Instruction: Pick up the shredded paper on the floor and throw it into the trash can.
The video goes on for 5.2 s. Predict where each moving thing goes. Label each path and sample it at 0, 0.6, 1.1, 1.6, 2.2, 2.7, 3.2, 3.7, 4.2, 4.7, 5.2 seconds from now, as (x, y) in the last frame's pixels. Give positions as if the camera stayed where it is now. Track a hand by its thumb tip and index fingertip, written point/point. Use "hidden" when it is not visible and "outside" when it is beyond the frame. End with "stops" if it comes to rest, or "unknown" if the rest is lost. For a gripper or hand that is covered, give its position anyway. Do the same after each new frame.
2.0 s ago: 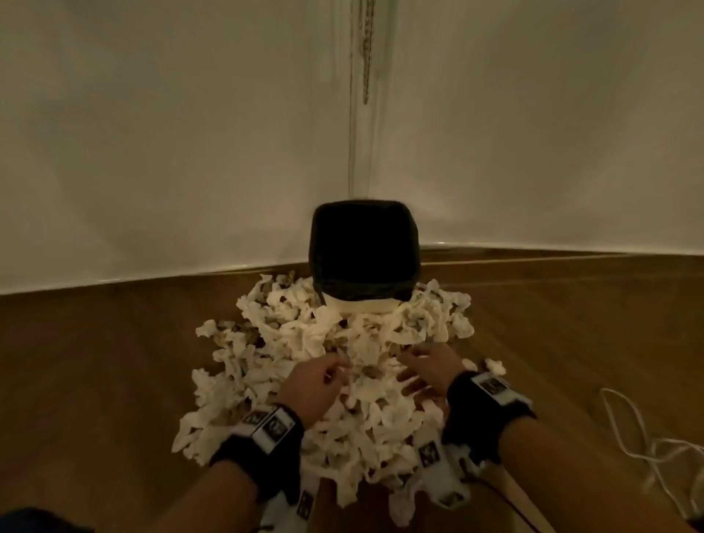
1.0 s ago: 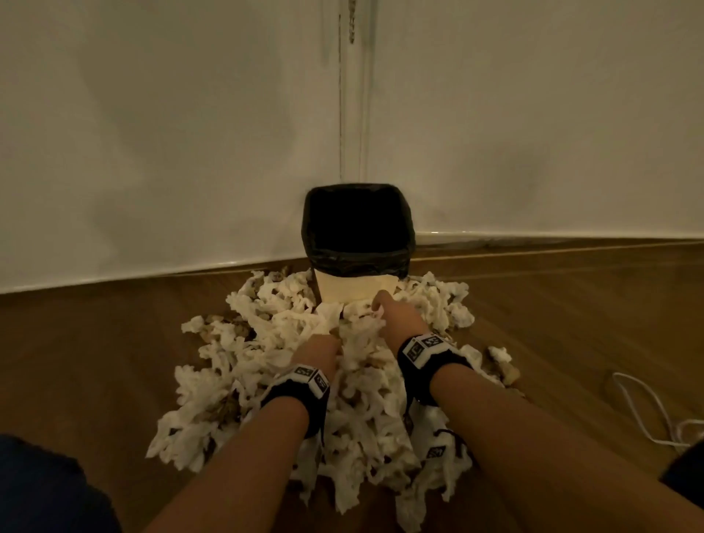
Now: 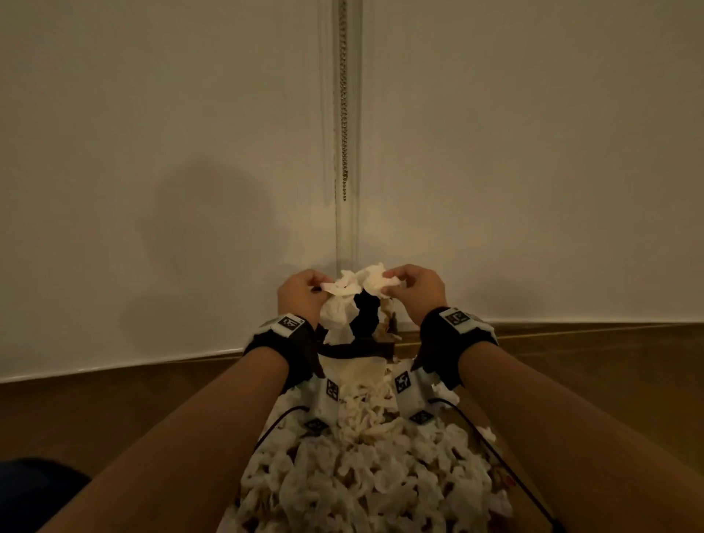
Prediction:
clump of white shredded paper: (359, 288) (354, 309) hidden hidden hidden hidden hidden hidden hidden hidden hidden
white shredded paper piece: hidden hidden hidden hidden (385, 446) (428, 426) (419, 408) (392, 347) (369, 292) hidden hidden
small white paper wad: hidden hidden hidden hidden hidden (331, 409) (328, 374) (325, 340) (322, 308) hidden hidden
left hand: (329, 286)/(329, 283) (343, 299)/(339, 291) (354, 383)/(355, 384) (371, 477)/(370, 460) (354, 421)/(355, 427) (332, 403)/(343, 404) (339, 392)/(348, 385) (315, 319)/(318, 350) (305, 279)/(325, 288) (337, 319)/(350, 322) (374, 438)/(377, 430)
right hand: (382, 288)/(383, 277) (371, 305)/(375, 294) (405, 383)/(401, 387) (378, 498)/(380, 472) (413, 439)/(408, 435) (425, 424)/(431, 421) (415, 381)/(401, 385) (410, 338)/(406, 351) (394, 269)/(367, 269) (412, 327)/(398, 328) (427, 429)/(425, 423)

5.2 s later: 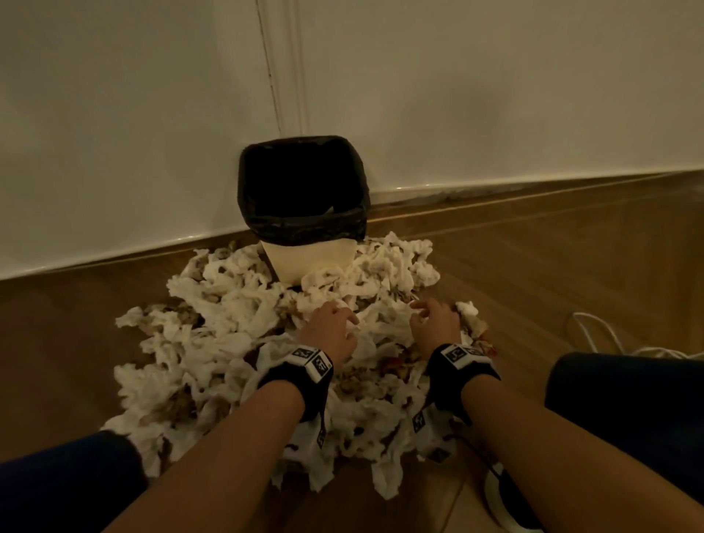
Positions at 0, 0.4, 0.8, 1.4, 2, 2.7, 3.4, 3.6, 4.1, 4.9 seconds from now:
small bunch of white paper shreds: hidden hidden (375, 312) (432, 318) (441, 321) (432, 309) (380, 289) (378, 278) (404, 265) hidden
left hand: (352, 330)/(356, 320) (351, 340)/(359, 329) (352, 327)/(340, 304) (330, 306)/(315, 294) (320, 281)/(330, 306) (323, 312)/(332, 289) (376, 284)/(379, 283) (369, 271)/(378, 259) (305, 219)/(313, 269) (243, 119)/(263, 122)
right hand: (414, 313)/(411, 306) (404, 338)/(394, 329) (405, 305)/(415, 290) (438, 291)/(420, 299) (446, 296)/(446, 312) (436, 293)/(423, 290) (383, 260)/(361, 269) (385, 267)/(379, 258) (411, 255)/(417, 266) (397, 119)/(370, 136)

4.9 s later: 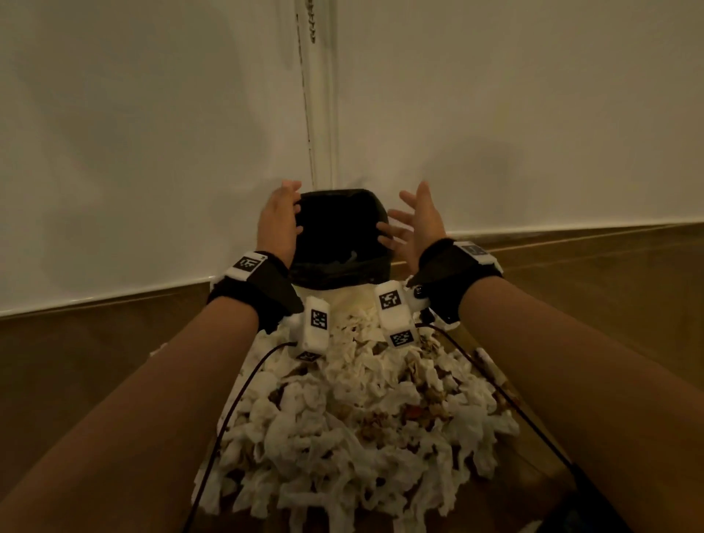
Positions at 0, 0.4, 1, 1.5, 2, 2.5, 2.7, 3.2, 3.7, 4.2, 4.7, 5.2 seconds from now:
white and brown paper wad: hidden hidden hidden hidden (362, 348) (358, 345) (362, 343) (359, 313) (346, 273) (306, 225) hidden hidden
white and brown paper shreds: hidden hidden hidden hidden (454, 361) (443, 346) (431, 341) (449, 310) (442, 267) (363, 214) hidden hidden
left hand: (289, 182)/(304, 183) (387, 336)/(394, 339) (380, 419)/(391, 402) (369, 352)/(380, 346) (359, 351)/(368, 336) (360, 317)/(364, 319) (369, 332)/(377, 316) (356, 317)/(356, 293) (314, 228)/(324, 252) (282, 177)/(318, 188) (324, 210)/(339, 212) (377, 368)/(378, 378)
right hand: (423, 181)/(397, 193) (433, 326)/(423, 330) (437, 404)/(454, 394) (470, 356)/(452, 355) (460, 347)/(445, 349) (441, 316)/(417, 321) (422, 324)/(411, 314) (439, 289)/(431, 299) (443, 258)/(455, 266) (408, 170)/(364, 177) (421, 213)/(387, 227) (435, 365)/(426, 375)

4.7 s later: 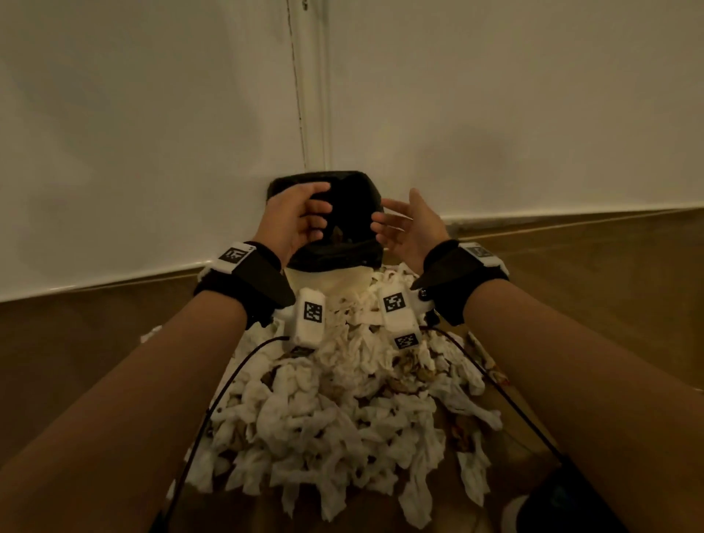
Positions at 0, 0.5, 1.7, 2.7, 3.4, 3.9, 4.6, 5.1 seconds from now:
small white paper wad: hidden hidden hidden hidden hidden hidden (375, 343) (352, 321)
crumpled white paper shred: hidden hidden hidden hidden hidden hidden (430, 360) (442, 348)
left hand: (314, 187)/(329, 189) (368, 349)/(369, 359) (314, 328)/(334, 315) (261, 199)/(293, 235) (337, 248)/(352, 256) (361, 388)/(353, 367) (378, 353)/(364, 354) (341, 327)/(348, 315)
right hand: (413, 191)/(379, 205) (426, 346)/(417, 356) (412, 344)/(406, 340) (416, 220)/(404, 241) (427, 266)/(405, 278) (417, 403)/(420, 396) (429, 369)/(421, 376) (456, 317)/(434, 332)

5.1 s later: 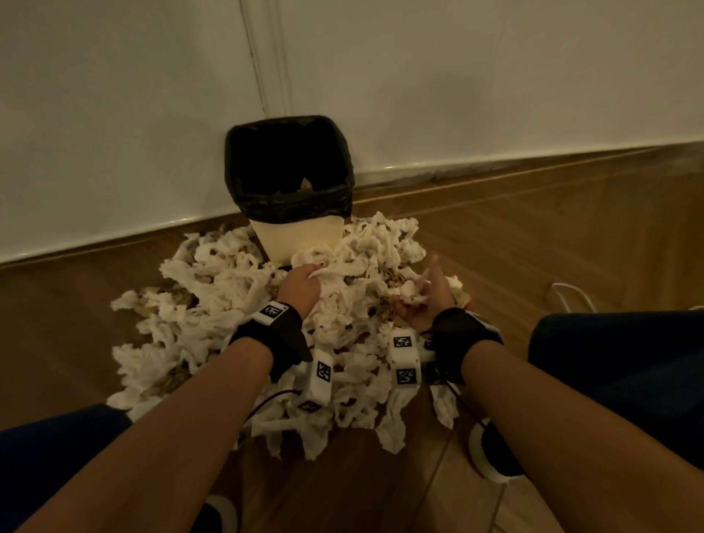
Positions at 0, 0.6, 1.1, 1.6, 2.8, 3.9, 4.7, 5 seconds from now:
small white paper wad: (323, 271) hidden hidden (254, 150) hidden hidden hidden hidden
crumpled white paper shred: (412, 291) hidden hidden (322, 145) hidden hidden hidden hidden
crumpled white paper piece: hidden hidden hidden hidden hidden (308, 293) (303, 164) (268, 96)
brown paper wad with white strip: hidden hidden hidden hidden hidden (404, 293) (370, 169) (345, 75)
left hand: (312, 277)/(319, 267) (294, 231)/(294, 262) (221, 106)/(248, 161) (225, 105)/(265, 122) (347, 338)/(350, 318) (301, 284)/(312, 281) (280, 172)/(296, 149) (265, 109)/(261, 99)
right hand: (424, 260)/(405, 277) (402, 239)/(396, 269) (390, 130)/(371, 157) (344, 75)/(325, 110) (380, 325)/(379, 301) (412, 283)/(403, 280) (385, 158)/(369, 151) (357, 60)/(346, 55)

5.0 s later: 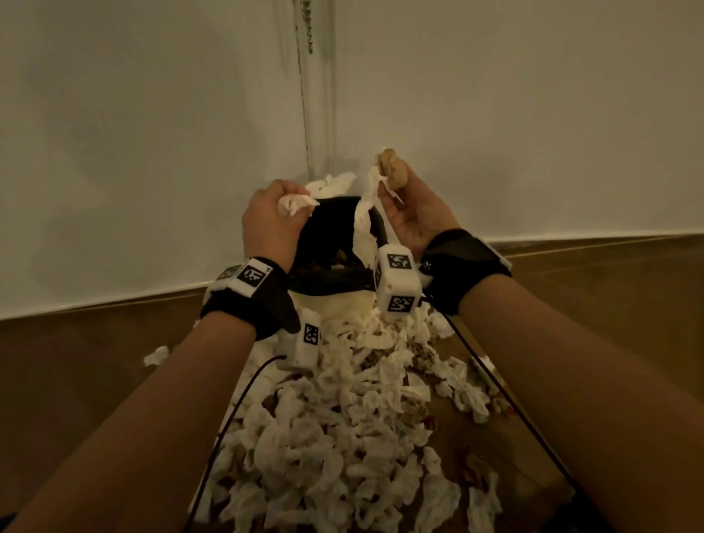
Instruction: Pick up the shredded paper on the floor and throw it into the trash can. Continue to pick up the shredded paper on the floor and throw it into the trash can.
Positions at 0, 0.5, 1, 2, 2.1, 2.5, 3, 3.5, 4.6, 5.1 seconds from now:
brown paper wad with white strip: (383, 179) (339, 247) hidden hidden hidden hidden hidden hidden hidden hidden
small white paper scrap: hidden hidden hidden hidden hidden (350, 386) (341, 370) (351, 304) hidden hidden
left hand: (309, 204)/(307, 196) (303, 248)/(309, 229) (364, 291)/(369, 301) (360, 410)/(371, 400) (356, 391)/(366, 389) (334, 387)/(351, 398) (337, 375)/(334, 367) (340, 291)/(354, 305) (415, 400)/(423, 404) (388, 507)/(401, 458)
right hand: (395, 169)/(384, 162) (357, 242)/(349, 231) (412, 291)/(404, 295) (412, 426)/(414, 429) (387, 446)/(398, 438) (394, 459)/(389, 455) (416, 407)/(408, 407) (396, 322)/(392, 328) (435, 396)/(433, 401) outside/(408, 461)

